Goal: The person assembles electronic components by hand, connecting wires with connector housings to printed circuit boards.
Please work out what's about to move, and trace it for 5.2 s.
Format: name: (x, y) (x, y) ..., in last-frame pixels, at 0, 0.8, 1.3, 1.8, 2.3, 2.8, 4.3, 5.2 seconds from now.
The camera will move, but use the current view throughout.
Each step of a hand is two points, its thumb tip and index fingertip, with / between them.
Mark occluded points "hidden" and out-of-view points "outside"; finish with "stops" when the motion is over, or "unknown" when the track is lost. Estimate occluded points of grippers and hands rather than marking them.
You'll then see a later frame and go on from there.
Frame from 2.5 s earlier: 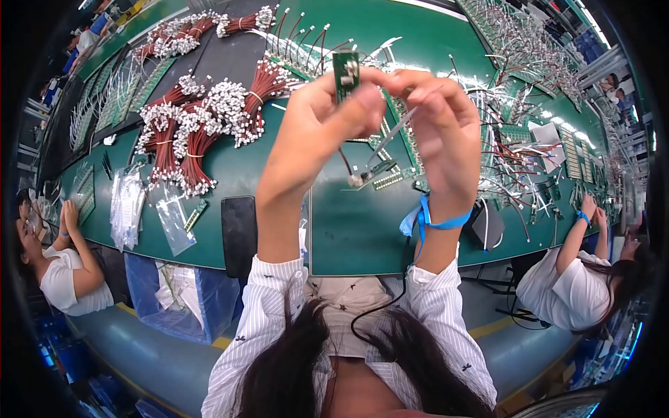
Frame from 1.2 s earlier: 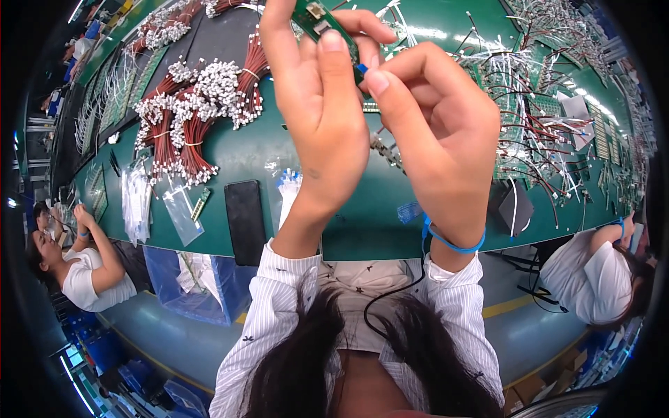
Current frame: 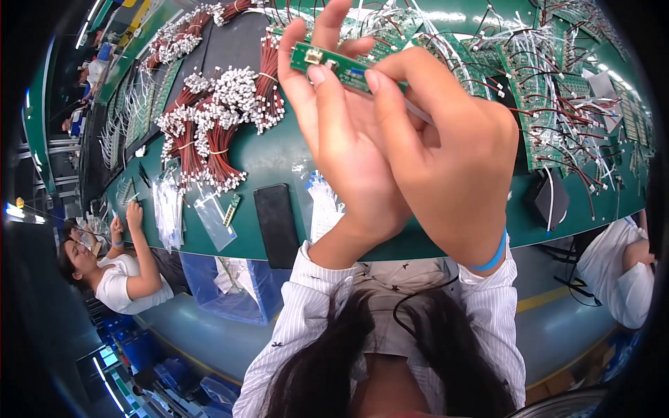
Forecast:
long green circuit board with white socket: (347, 69) (389, 57) (418, 50) (413, 47) (412, 46) (413, 44) (391, 40) (358, 59)
white ribbon cable with blue tip: (412, 108) (432, 94) (441, 102) (448, 104) (449, 103) (455, 104) (417, 50) (438, 51)
right hand: (388, 85)/(392, 90) (407, 67)/(410, 63) (417, 79)/(417, 68) (420, 78)/(419, 69) (420, 70)/(416, 61) (425, 66)/(420, 55) (427, 69)/(425, 52) (444, 74)/(452, 64)

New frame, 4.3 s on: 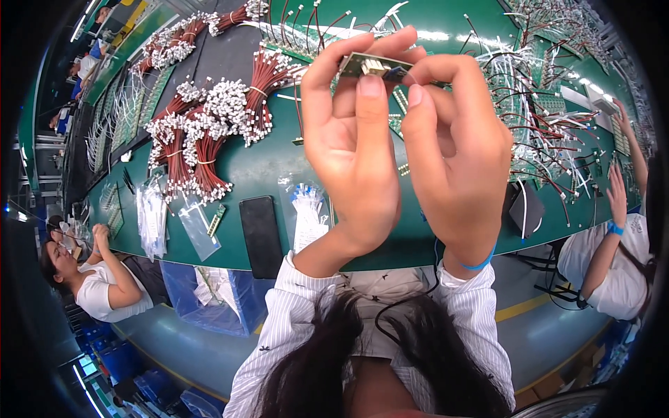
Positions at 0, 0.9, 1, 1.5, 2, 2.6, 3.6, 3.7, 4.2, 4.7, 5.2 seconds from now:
long green circuit board with white socket: (385, 68) (355, 83) (354, 85) (361, 97) (351, 82) (358, 75) (384, 83) stops
white ribbon cable with blue tip: (406, 77) (424, 79) (418, 84) (414, 104) (412, 99) (373, 103) (379, 99) stops
small green LED circuit board: hidden (426, 169) (424, 166) (432, 169) (436, 160) (390, 196) hidden hidden hidden hidden hidden
left hand: (373, 76)/(360, 37) (413, 80)/(395, 61) (405, 80)/(393, 62) (397, 83)/(414, 91) (368, 76)/(411, 79) (334, 55)/(332, 15) (360, 100)/(336, 49) (359, 100)/(335, 50) unknown
right hand: (413, 94)/(412, 79) (428, 99)/(435, 90) (429, 101)/(435, 93) (423, 117)/(424, 99) (421, 113)/(424, 99) (392, 113)/(398, 120) (407, 114)/(410, 107) (405, 114)/(406, 107) (402, 106)/(406, 96) (396, 103)/(399, 92) (403, 111)/(404, 99)

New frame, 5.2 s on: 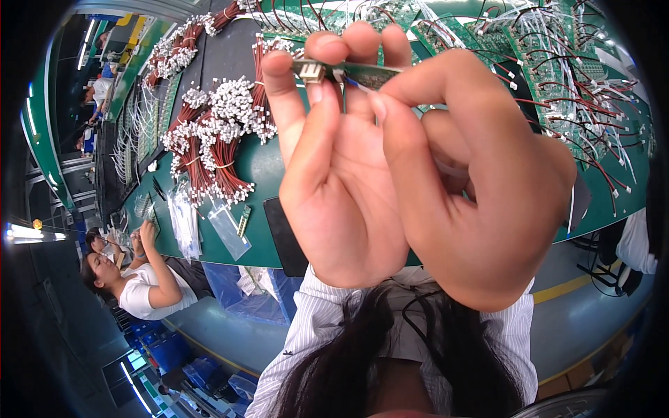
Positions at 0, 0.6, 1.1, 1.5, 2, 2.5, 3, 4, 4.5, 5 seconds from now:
long green circuit board with white socket: (349, 73) (349, 70) (318, 73) (322, 68) (311, 73) (320, 73) (333, 56) (483, 47) (484, 60) (489, 50)
white ribbon cable with blue tip: (363, 89) (368, 84) (348, 83) (338, 96) (422, 153) (415, 148) (414, 124) hidden hidden hidden
left hand: (318, 111)/(252, 54) (321, 113)/(247, 50) (293, 126)/(215, 45) (293, 104)/(247, 25) (291, 112)/(217, 38) (282, 81)/(222, 52) (277, 87)/(231, 87) (402, 68)/(368, 22) (383, 72)/(341, 40) (388, 76)/(345, 38)
right hand: (406, 100)/(400, 86) (404, 98)/(406, 92) (414, 104)/(422, 97) (392, 106)/(401, 86) (388, 103)/(399, 74) (379, 110)/(391, 72) (385, 91)/(402, 62) (484, 62)/(503, 36) (475, 72)/(507, 63) (470, 81)/(493, 65)

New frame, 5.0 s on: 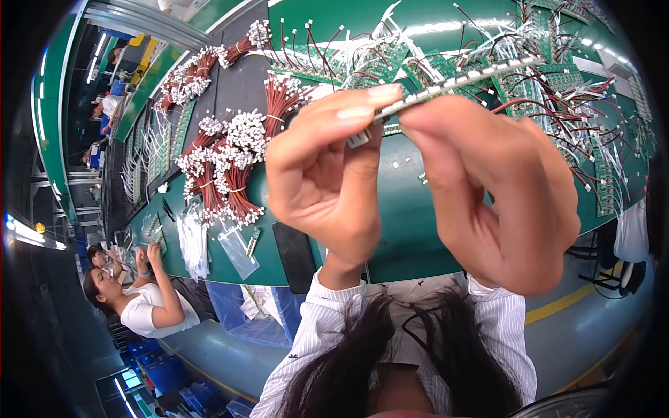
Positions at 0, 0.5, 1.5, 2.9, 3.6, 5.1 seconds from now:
long green circuit board with white socket: (444, 88) (426, 71) (422, 67) (411, 59) (411, 59) (409, 68)
white ribbon cable with blue tip: hidden hidden (450, 135) (450, 131) (431, 124) (425, 157)
left hand: (375, 114)/(345, 89) (374, 127)/(335, 106) (375, 119)/(338, 89) (378, 116)/(336, 75) (371, 115)/(333, 74) (358, 126)/(323, 91)
right hand: (427, 113)/(433, 102) (424, 107)/(436, 94) (417, 100)/(417, 76) (421, 100)/(407, 74) (402, 103)/(413, 79) (398, 116)/(401, 92)

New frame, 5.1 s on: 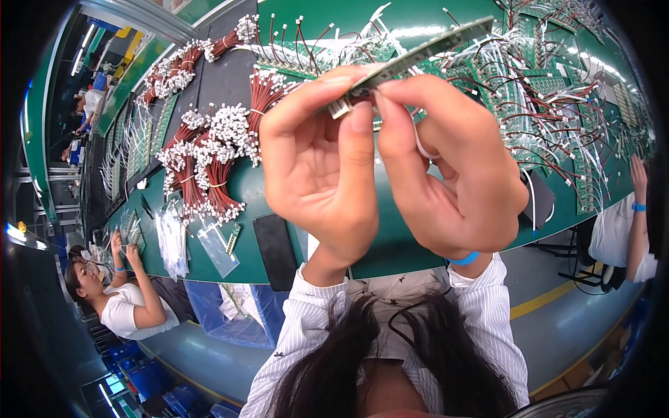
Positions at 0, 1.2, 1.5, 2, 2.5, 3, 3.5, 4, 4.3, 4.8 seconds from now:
long green circuit board with white socket: (410, 60) (407, 57) (407, 52) (410, 58) (408, 56) (378, 41) (382, 45) (368, 44) (378, 49) (383, 72)
white ribbon cable with blue tip: (421, 144) (419, 134) (425, 130) (430, 131) (436, 124) hidden hidden hidden (421, 104) (379, 102)
left hand: (356, 113)/(325, 76) (359, 109)/(323, 76) (360, 113)/(322, 74) (369, 107)/(335, 70) (369, 109)/(335, 70) (350, 116)/(307, 77) (353, 127)/(306, 82) (339, 108)/(301, 66) (344, 99)/(307, 58) (345, 104)/(307, 73)
right hand: (395, 105)/(403, 81) (396, 95)/(403, 68) (399, 95)/(407, 64) (415, 92)/(416, 70) (409, 91)/(412, 67) (390, 100)/(386, 80) (395, 102)/(379, 79) (388, 100)/(357, 73) (393, 91)/(405, 64) (399, 96)/(407, 80)

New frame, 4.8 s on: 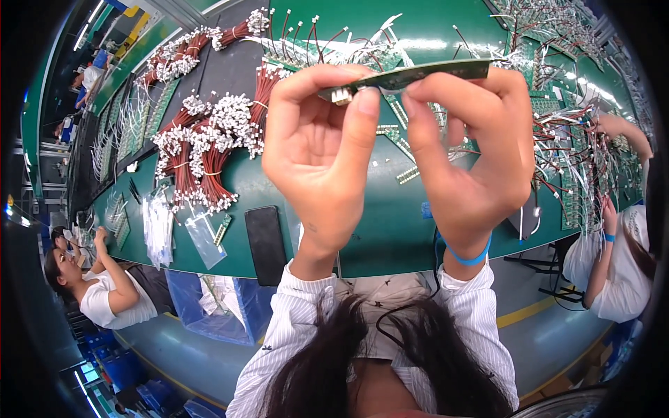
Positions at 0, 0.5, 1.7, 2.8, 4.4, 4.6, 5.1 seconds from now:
long green circuit board with white socket: (408, 75) (347, 65) (269, 70) (333, 84) (365, 78) (363, 77) (360, 110)
white ribbon cable with blue tip: (399, 101) (365, 88) (288, 88) (342, 95) (370, 112) (364, 116) hidden
small green LED circuit board: hidden (391, 170) (311, 103) (371, 143) (395, 164) (382, 146) hidden
red and black wire with connector: hidden hidden (290, 134) (370, 83) (380, 83) (375, 83) hidden
left hand: (369, 99)/(338, 65) (327, 76)/(293, 53) (256, 74)/(237, 70) (321, 72)/(321, 60) (353, 91)/(355, 71) (348, 97)/(348, 75) (352, 128)/(348, 102)
right hand: (416, 99)/(429, 85) (391, 110)/(413, 48) (334, 169)/(311, 152) (388, 89)/(372, 92) (391, 105)/(397, 86) (394, 94)/(391, 77) (397, 150)/(426, 113)

